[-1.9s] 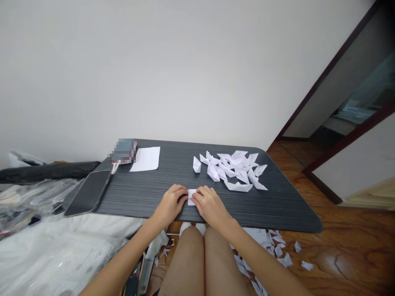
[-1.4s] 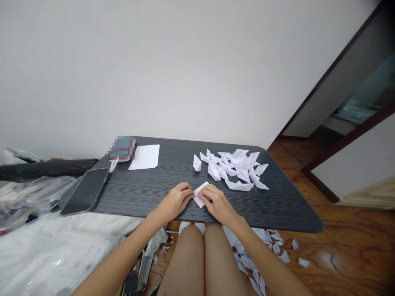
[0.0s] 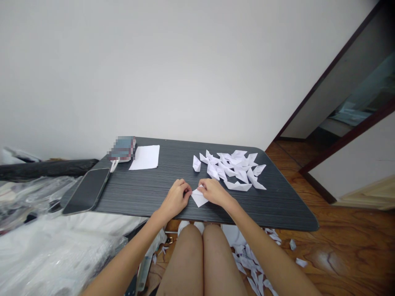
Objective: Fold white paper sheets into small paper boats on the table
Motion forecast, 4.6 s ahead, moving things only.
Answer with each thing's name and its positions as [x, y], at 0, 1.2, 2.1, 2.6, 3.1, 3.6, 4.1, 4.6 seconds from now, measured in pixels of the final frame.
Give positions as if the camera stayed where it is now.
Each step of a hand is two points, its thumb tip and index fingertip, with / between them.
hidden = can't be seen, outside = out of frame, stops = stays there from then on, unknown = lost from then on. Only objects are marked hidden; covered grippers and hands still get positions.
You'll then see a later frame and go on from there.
white paper sheet folded into a boat: [200, 197] [201, 197] [211, 200] [209, 203] [209, 204] [209, 203] [212, 203] [209, 207]
left hand: [190, 191]/[192, 194] [190, 200]/[197, 196] [201, 195]/[201, 198] [197, 195]/[200, 197] [198, 195]/[200, 198] [198, 198]/[200, 201] [198, 198]/[201, 203] [200, 201]/[205, 202]
right hand: [200, 188]/[199, 190] [214, 195]/[201, 191] [208, 195]/[206, 197] [210, 199]/[199, 199] [210, 200]/[202, 202] [215, 202]/[204, 204] [231, 208]/[216, 198] [210, 205]/[209, 203]

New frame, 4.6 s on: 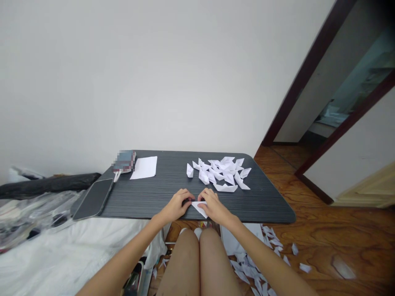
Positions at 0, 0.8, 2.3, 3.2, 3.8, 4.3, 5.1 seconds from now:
white paper sheet folded into a boat: [199, 207] [196, 206] [194, 202] [195, 202] [196, 202] [195, 200] [198, 195]
left hand: [192, 202]/[196, 202] [196, 202]/[198, 200] [190, 207]/[193, 208] [189, 201]/[188, 199] [189, 203]/[189, 207] [188, 201]/[187, 199] [186, 196]/[186, 193]
right hand: [201, 205]/[199, 203] [200, 200]/[197, 201] [203, 205]/[195, 206] [199, 201]/[200, 198] [203, 202]/[203, 208] [203, 200]/[205, 198] [207, 198]/[205, 198]

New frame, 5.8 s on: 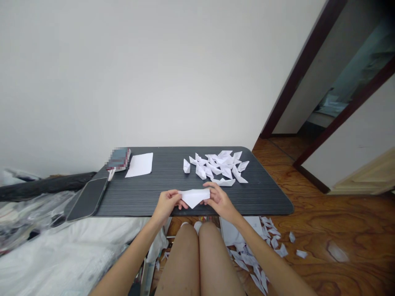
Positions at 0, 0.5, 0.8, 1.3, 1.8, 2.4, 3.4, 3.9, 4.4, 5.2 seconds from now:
white paper sheet folded into a boat: [194, 197] [195, 202] [195, 201] [194, 183] [192, 190] [192, 195] [196, 185] [201, 184] [199, 181] [200, 180]
left hand: [185, 195]/[185, 197] [186, 198]/[185, 196] [182, 198]/[183, 198] [185, 185]/[185, 184] [182, 192]/[184, 195] [184, 212]/[184, 201] [195, 194]/[194, 176] [195, 188]/[194, 188] [197, 189]/[197, 192] [197, 179]/[199, 172]
right hand: [205, 200]/[203, 188] [204, 199]/[202, 197] [206, 197]/[202, 196] [206, 184]/[205, 186] [203, 189]/[203, 194] [202, 207]/[201, 199] [200, 191]/[196, 194] [201, 190]/[200, 192] [199, 185]/[197, 189] [201, 178]/[197, 176]

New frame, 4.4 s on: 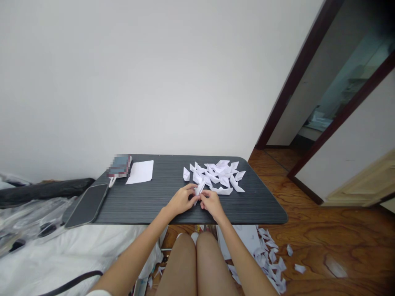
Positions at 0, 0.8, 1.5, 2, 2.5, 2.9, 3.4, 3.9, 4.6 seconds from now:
white paper sheet folded into a boat: [200, 189] [201, 188] [202, 187] [198, 189] [197, 194] [197, 198] stops
left hand: [198, 197]/[198, 200] [199, 187]/[200, 180] [201, 190]/[201, 182] [197, 189]/[198, 179] [198, 192]/[197, 184] [200, 195]/[200, 189] [197, 189]/[197, 193] [195, 188]/[198, 190] [197, 190]/[197, 183]
right hand: [200, 193]/[197, 197] [202, 186]/[198, 184] [202, 185]/[198, 186] [204, 189]/[197, 183] [203, 194]/[196, 191] [201, 196]/[202, 197] [202, 198]/[202, 199] [203, 194]/[199, 192] [203, 193]/[204, 199]

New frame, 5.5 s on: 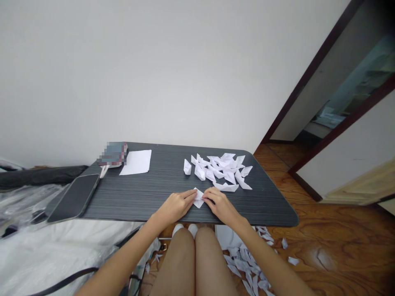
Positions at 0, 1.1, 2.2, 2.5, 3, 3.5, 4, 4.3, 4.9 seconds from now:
right hand: [205, 199]/[201, 201] [202, 195]/[204, 195] [203, 194]/[201, 195] [204, 208]/[201, 211] [202, 200]/[203, 199] [205, 201]/[200, 198] [196, 196]/[197, 197] [198, 194]/[195, 196] [202, 190]/[196, 185]

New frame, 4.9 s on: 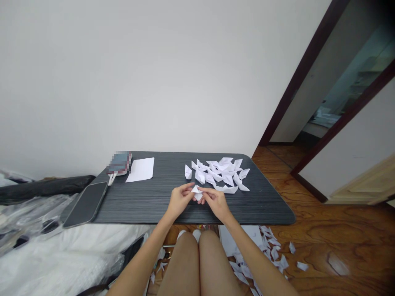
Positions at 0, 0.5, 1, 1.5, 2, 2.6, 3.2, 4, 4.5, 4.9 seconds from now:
white paper sheet folded into a boat: [197, 193] [199, 197] [199, 195] [202, 197] [199, 195] [200, 196] [198, 193] [197, 195] [196, 202] [195, 200]
left hand: [195, 192]/[196, 184] [200, 194]/[201, 200] [206, 201]/[204, 207] [207, 198]/[207, 209] [200, 195]/[200, 188] [198, 194]/[201, 189] [196, 191]/[197, 191] [196, 204]/[199, 191] [194, 207]/[199, 201] [195, 207]/[198, 199]
right hand: [202, 193]/[196, 189] [205, 197]/[199, 191] [201, 194]/[199, 194] [201, 188]/[203, 197] [199, 190]/[196, 191] [201, 192]/[197, 192] [199, 197]/[196, 188] [206, 195]/[203, 198] [206, 203]/[202, 206] [202, 202]/[200, 204]

